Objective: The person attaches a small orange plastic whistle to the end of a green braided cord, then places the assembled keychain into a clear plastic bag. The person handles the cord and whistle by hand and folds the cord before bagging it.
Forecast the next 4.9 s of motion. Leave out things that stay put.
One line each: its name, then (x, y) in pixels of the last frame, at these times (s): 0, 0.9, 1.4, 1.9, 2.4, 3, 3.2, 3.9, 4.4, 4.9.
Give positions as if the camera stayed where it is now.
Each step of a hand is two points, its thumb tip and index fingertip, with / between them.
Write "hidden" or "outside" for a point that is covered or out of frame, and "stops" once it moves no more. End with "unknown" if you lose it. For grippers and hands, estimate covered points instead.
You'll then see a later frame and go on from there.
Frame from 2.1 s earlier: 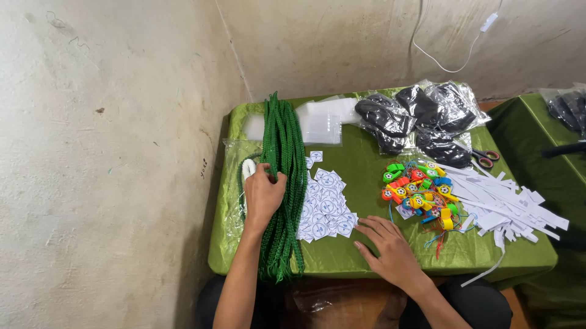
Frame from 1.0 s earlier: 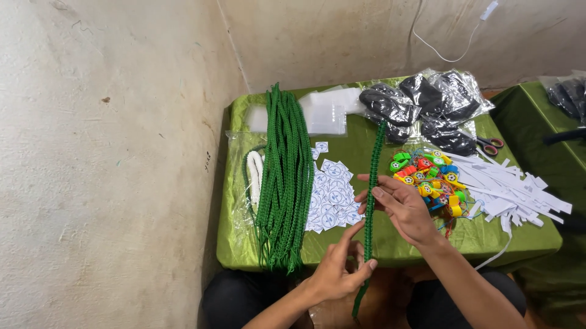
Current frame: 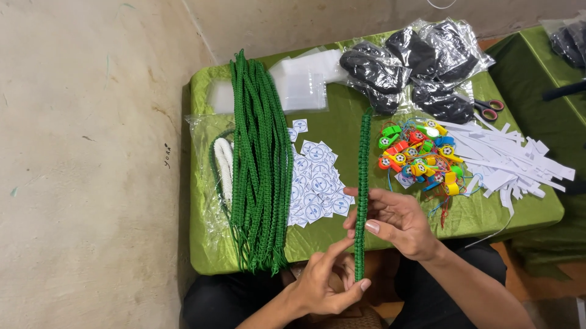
green braided cord: (361, 222) (362, 226) (358, 223) (355, 226) (341, 241) (348, 231) (348, 231) (342, 246) (342, 246) (348, 232)
left hand: (368, 281)/(358, 234) (366, 280)/(356, 238) (353, 262)/(351, 235) (363, 262)/(349, 232) (334, 237)/(328, 249) (316, 232)/(324, 245) (317, 234)/(325, 251) (327, 250)/(332, 244) (326, 248)/(331, 245) (315, 237)/(315, 225)
right hand: (366, 225)/(347, 191) (361, 237)/(344, 200) (361, 231)/(333, 208) (353, 222)/(334, 216) (342, 246)/(313, 241) (340, 238)/(338, 243) (340, 237)/(337, 241) (346, 245)/(347, 245) (349, 247)/(349, 247) (341, 240)/(348, 235)

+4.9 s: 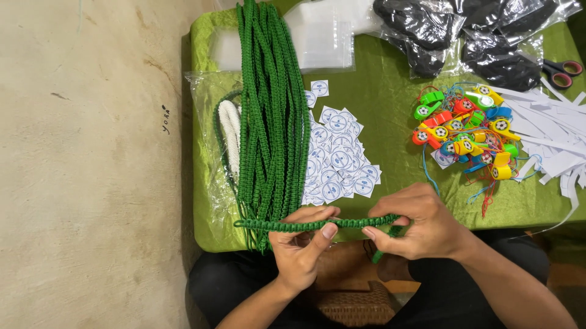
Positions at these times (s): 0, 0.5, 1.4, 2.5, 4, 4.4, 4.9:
green braided cord: (371, 221) (387, 202) (403, 201) (390, 208) (384, 214) stops
left hand: (332, 225)/(332, 210) (282, 206)/(296, 193) (300, 222)/(307, 206) (322, 214)/(319, 194) (349, 227)/(344, 202) (342, 225)/(336, 209) (330, 228)/(316, 211)
right hand: (363, 230)/(371, 224) (379, 214)/(372, 193) (394, 208)/(389, 185) (374, 221)/(365, 201) (367, 228)/(352, 207) (368, 227)/(353, 204) (375, 229)/(360, 206)

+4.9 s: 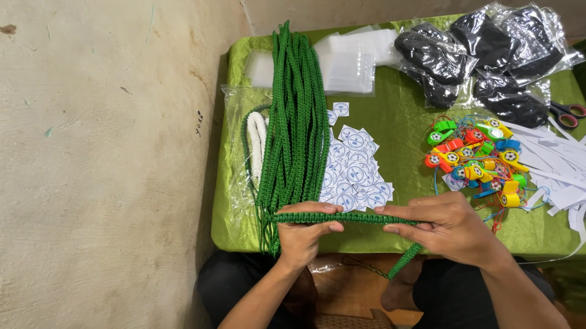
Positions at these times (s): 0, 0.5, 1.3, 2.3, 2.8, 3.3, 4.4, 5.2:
green braided cord: (398, 220) (403, 213) (388, 219) (376, 215) (368, 214) (363, 217) (359, 205) (357, 207)
left hand: (345, 230)/(334, 213) (311, 201)/(312, 192) (354, 221)/(358, 218) (342, 210)/(353, 208) (349, 215)/(354, 210) (357, 222)/(358, 208) (332, 200)/(346, 200) (341, 205)/(347, 198)
right hand: (389, 233)/(376, 210) (392, 226)/(385, 204) (375, 227)/(365, 208) (383, 225)/(370, 210) (382, 225)/(370, 210) (379, 227)/(367, 210) (386, 220)/(377, 200) (388, 220)/(379, 201)

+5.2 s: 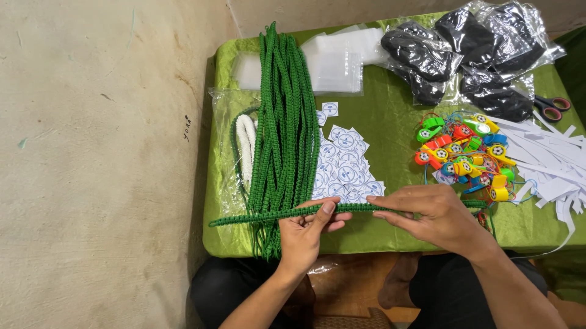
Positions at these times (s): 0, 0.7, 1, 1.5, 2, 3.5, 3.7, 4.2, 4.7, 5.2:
green braided cord: (348, 207) (346, 205) (345, 206) (343, 205) (338, 203) (334, 198) (335, 199) (340, 197) (339, 197) (348, 199)
left hand: (332, 206)/(338, 199) (324, 200)/(332, 199) (322, 200)/(331, 199) (319, 199)/(328, 199) (314, 199)/(323, 198) (307, 192)/(317, 194) (309, 195)/(319, 199) (280, 191)/(319, 195) (289, 198)/(324, 191) (285, 196)/(317, 189)
right hand: (380, 219)/(370, 201) (387, 218)/(375, 203) (389, 219)/(380, 203) (394, 220)/(389, 200) (403, 216)/(397, 198) (391, 212)/(389, 194) (394, 207)/(393, 191) (396, 205)/(394, 187) (398, 205)/(396, 189) (394, 210)/(389, 196)

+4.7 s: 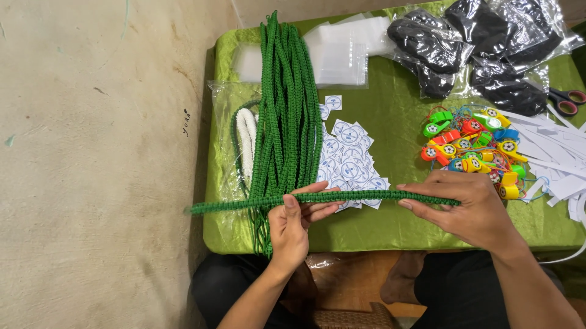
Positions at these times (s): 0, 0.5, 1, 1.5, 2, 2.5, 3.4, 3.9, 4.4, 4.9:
green braided cord: (342, 196) (351, 198) (339, 196) (337, 192) (321, 189) (326, 188) (324, 182) stops
left hand: (290, 197)/(327, 189) (287, 195)/(320, 187) (283, 191)/(310, 191) (279, 190)/(305, 190) (272, 186)/(295, 186) (273, 184)/(296, 190) (263, 182)/(287, 191) (256, 181)/(279, 181) (252, 182)/(274, 175) (249, 180)/(270, 174)
right hand: (403, 205)/(402, 188) (399, 210)/(394, 195) (408, 210)/(402, 192) (412, 205)/(406, 188) (421, 203)/(416, 187) (433, 202)/(430, 186) (445, 189)/(448, 176) (452, 191)/(445, 174) (462, 184)/(447, 169) (474, 192)/(456, 175)

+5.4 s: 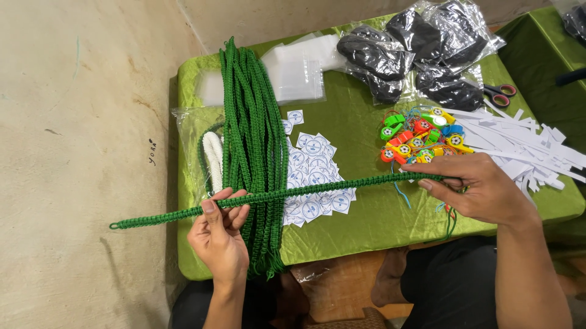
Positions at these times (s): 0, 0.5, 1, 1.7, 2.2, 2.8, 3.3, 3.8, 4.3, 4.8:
green braided cord: (285, 193) (285, 194) (285, 193) (285, 191) (285, 190) (321, 177) (344, 175) (334, 179) (340, 185) (343, 180)
left hand: (209, 203)/(232, 193) (208, 203)/(230, 193) (205, 203)/(228, 193) (205, 203)/(228, 194) (204, 203)/(227, 192) (216, 198)/(221, 188) (230, 197)/(243, 181) (236, 198)/(249, 185) (232, 203)/(262, 190) (216, 207)/(246, 195)
right hand: (424, 185)/(408, 169) (426, 193)/(421, 170) (434, 184)/(433, 166) (436, 181)/(438, 159) (437, 180)/(436, 158) (468, 140)/(478, 130) (492, 146)/(487, 122) (374, 170)/(360, 147) (309, 199)/(301, 190) (316, 196)/(306, 191)

